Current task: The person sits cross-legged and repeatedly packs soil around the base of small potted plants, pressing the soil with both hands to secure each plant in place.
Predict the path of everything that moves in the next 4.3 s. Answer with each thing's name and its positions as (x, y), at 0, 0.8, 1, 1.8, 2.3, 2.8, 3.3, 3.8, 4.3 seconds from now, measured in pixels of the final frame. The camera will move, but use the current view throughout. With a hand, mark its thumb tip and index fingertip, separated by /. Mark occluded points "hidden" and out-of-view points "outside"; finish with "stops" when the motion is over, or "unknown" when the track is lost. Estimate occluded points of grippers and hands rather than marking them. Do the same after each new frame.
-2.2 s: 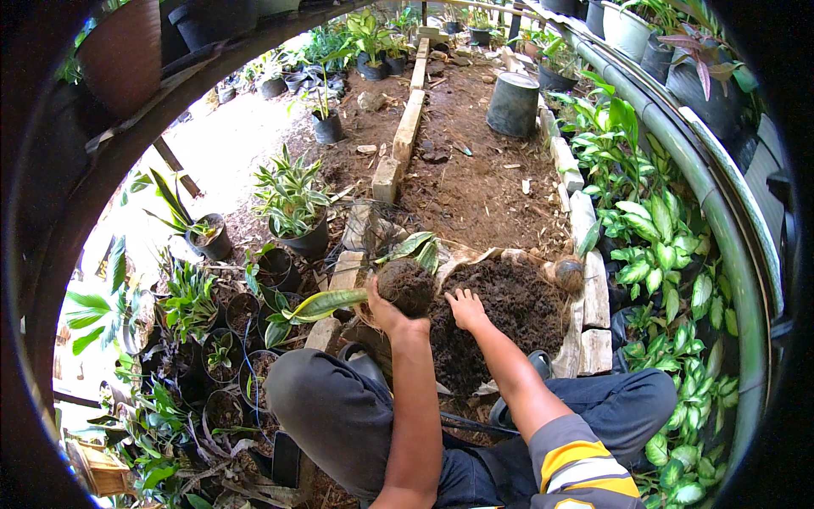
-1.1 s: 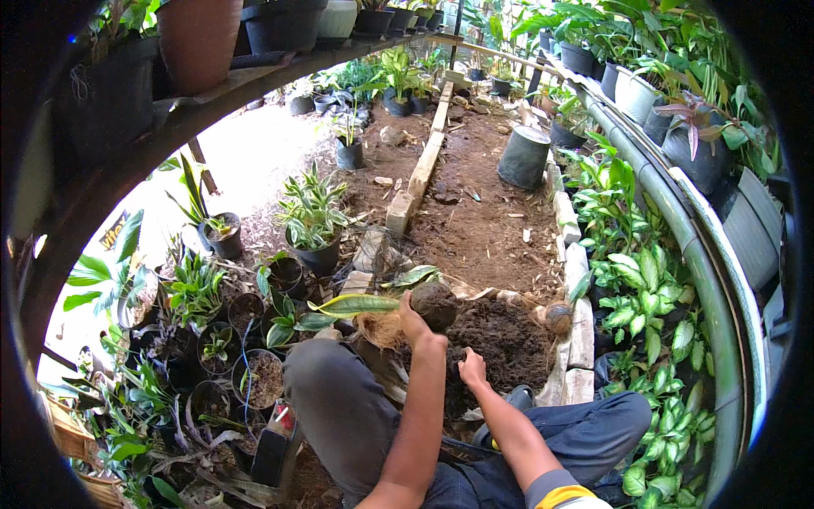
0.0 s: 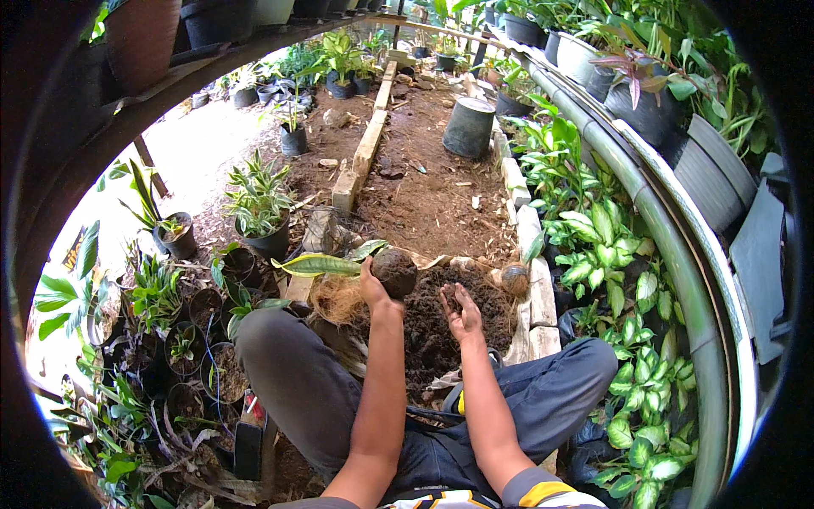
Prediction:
snake plant with round soil ball: (393, 272) (406, 277) (411, 278) (415, 282) (418, 286) (424, 294) (434, 301) (438, 305) (445, 308)
left hand: (369, 255)/(383, 254) (385, 254)/(402, 253) (391, 256)/(407, 254) (395, 261)/(411, 258) (400, 262)/(412, 263) (408, 271)/(418, 271) (419, 280)/(429, 282) (422, 285)/(428, 289) (434, 291)/(445, 293)
right hand: (461, 290)/(456, 284) (449, 298)/(446, 297) (459, 297)/(452, 296) (449, 299)/(448, 303) (461, 294)/(457, 297) (471, 290)/(464, 287) (452, 297)/(453, 284) (476, 285)/(463, 278) (469, 288)/(451, 287)

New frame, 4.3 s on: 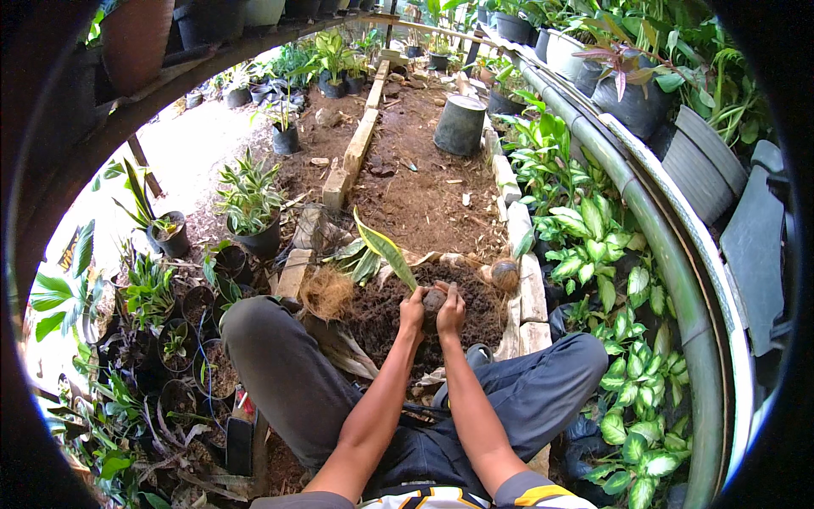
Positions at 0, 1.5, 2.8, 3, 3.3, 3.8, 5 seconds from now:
snake plant with round soil ball: (432, 303) (445, 320) (455, 317) (448, 319) (439, 323) (437, 325) (446, 311)
left hand: (422, 286)/(433, 288) (461, 323)/(462, 310) (467, 334)/(475, 315) (460, 334)/(464, 320) (453, 331)/(456, 318) (449, 333)/(454, 318) (459, 289)/(444, 296)
right hand: (456, 282)/(438, 282) (458, 297)/(446, 296) (462, 302)/(452, 300) (456, 299)/(446, 297) (446, 303)/(437, 302) (448, 303)/(435, 303) (469, 289)/(452, 289)

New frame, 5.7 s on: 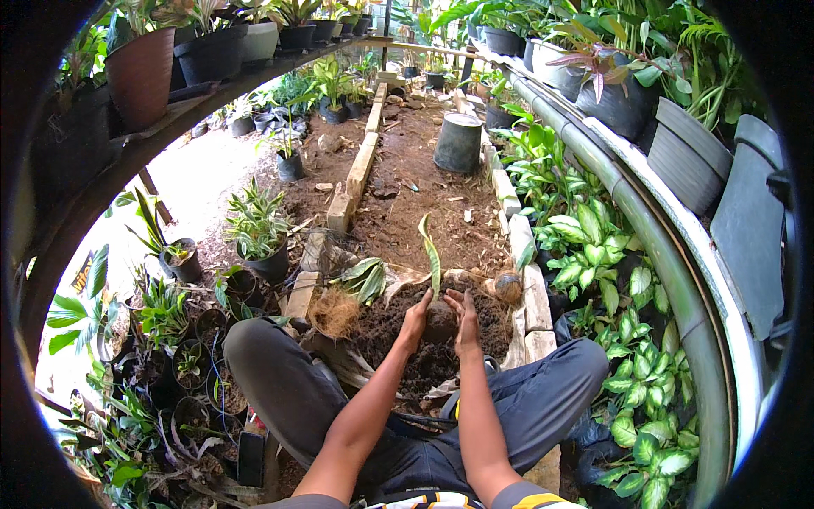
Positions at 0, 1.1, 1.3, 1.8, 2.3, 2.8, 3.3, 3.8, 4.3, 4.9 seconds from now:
snake plant with round soil ball: (439, 321) (445, 333) (448, 329) (448, 329) (455, 315) (440, 317) (432, 306) (453, 310) (443, 323) (395, 282)
left hand: (430, 291)/(440, 302) (457, 319)/(453, 313) (461, 322)/(454, 312) (461, 325)/(457, 312) (444, 283)/(441, 286) (432, 298)/(439, 299) (412, 290)/(433, 284) (460, 281)/(450, 283) (442, 304)/(445, 309) (372, 264)/(391, 259)
right hand: (468, 292)/(449, 292) (458, 309)/(446, 311) (463, 308)/(450, 311) (463, 306)/(450, 308) (478, 296)/(461, 293) (459, 296)/(446, 298) (468, 294)/(455, 287) (479, 299)/(460, 290) (469, 306)/(458, 305) (450, 317)/(447, 320)

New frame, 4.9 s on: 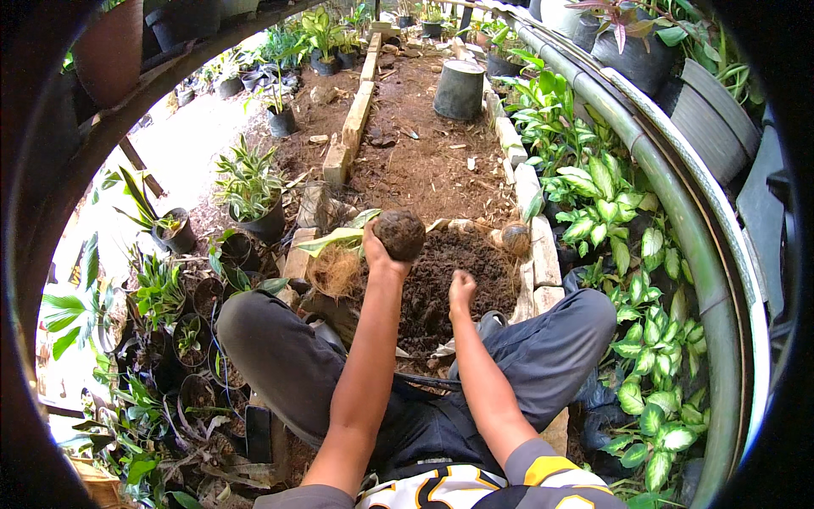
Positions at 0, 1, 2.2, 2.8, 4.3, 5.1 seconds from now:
right hand: (456, 271)/(454, 273) (435, 306)/(446, 306) (437, 279)/(435, 279) (440, 279)/(438, 280) (437, 275)/(439, 273) (445, 270)/(442, 267)

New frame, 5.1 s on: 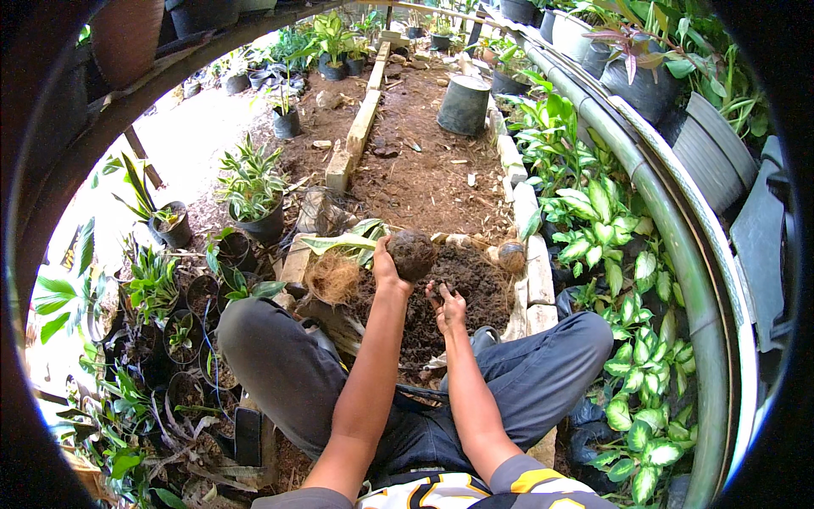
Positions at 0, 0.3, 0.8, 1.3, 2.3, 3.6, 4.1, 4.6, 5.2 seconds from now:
snake plant with round soil ball: (410, 255) (418, 265) (433, 276) (436, 279) (451, 293) (460, 298) (458, 300) (465, 297) (455, 301)
left hand: (386, 235)/(405, 230) (399, 241)/(413, 242) (416, 258)/(419, 256) (419, 257)/(429, 260) (441, 264)/(454, 276) (473, 294)/(466, 288) (477, 312)/(470, 295) (480, 309)/(476, 294) (470, 304)/(465, 296)
right hand: (442, 283)/(439, 280) (472, 268)/(462, 264) (444, 274)/(455, 262) (488, 261)/(477, 253) (487, 264)/(459, 263) (478, 277)/(461, 275) (480, 281)/(460, 281) (488, 276)/(470, 278) (474, 282)/(461, 280)

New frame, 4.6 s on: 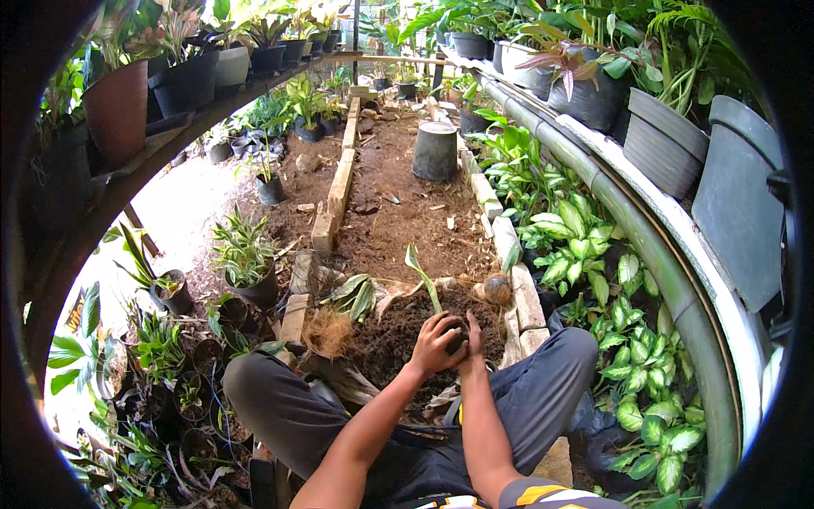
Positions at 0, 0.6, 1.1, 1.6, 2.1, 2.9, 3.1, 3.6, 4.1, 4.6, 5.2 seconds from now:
snake plant with round soil ball: (452, 335) (444, 340) (448, 340) (458, 338) (442, 341) (435, 337) (440, 339) (449, 338) (436, 345) (448, 343) (447, 339)
left hand: (466, 344)/(460, 330) (457, 340)/(451, 334) (460, 340)/(460, 322) (469, 331)/(465, 317) (441, 317)/(446, 324) (424, 305)/(433, 323) (427, 301)/(429, 309) (464, 331)/(462, 313) (445, 335)/(445, 325) (454, 328)/(451, 312) (440, 305)/(438, 311)
right hand: (472, 312)/(454, 317) (460, 320)/(447, 320) (466, 322)/(452, 321) (475, 321)/(457, 316) (459, 316)/(445, 319) (448, 310)/(434, 313) (442, 314)/(433, 312) (462, 314)/(449, 309) (447, 320)/(435, 322) (458, 319)/(446, 321) (455, 317)/(445, 318)

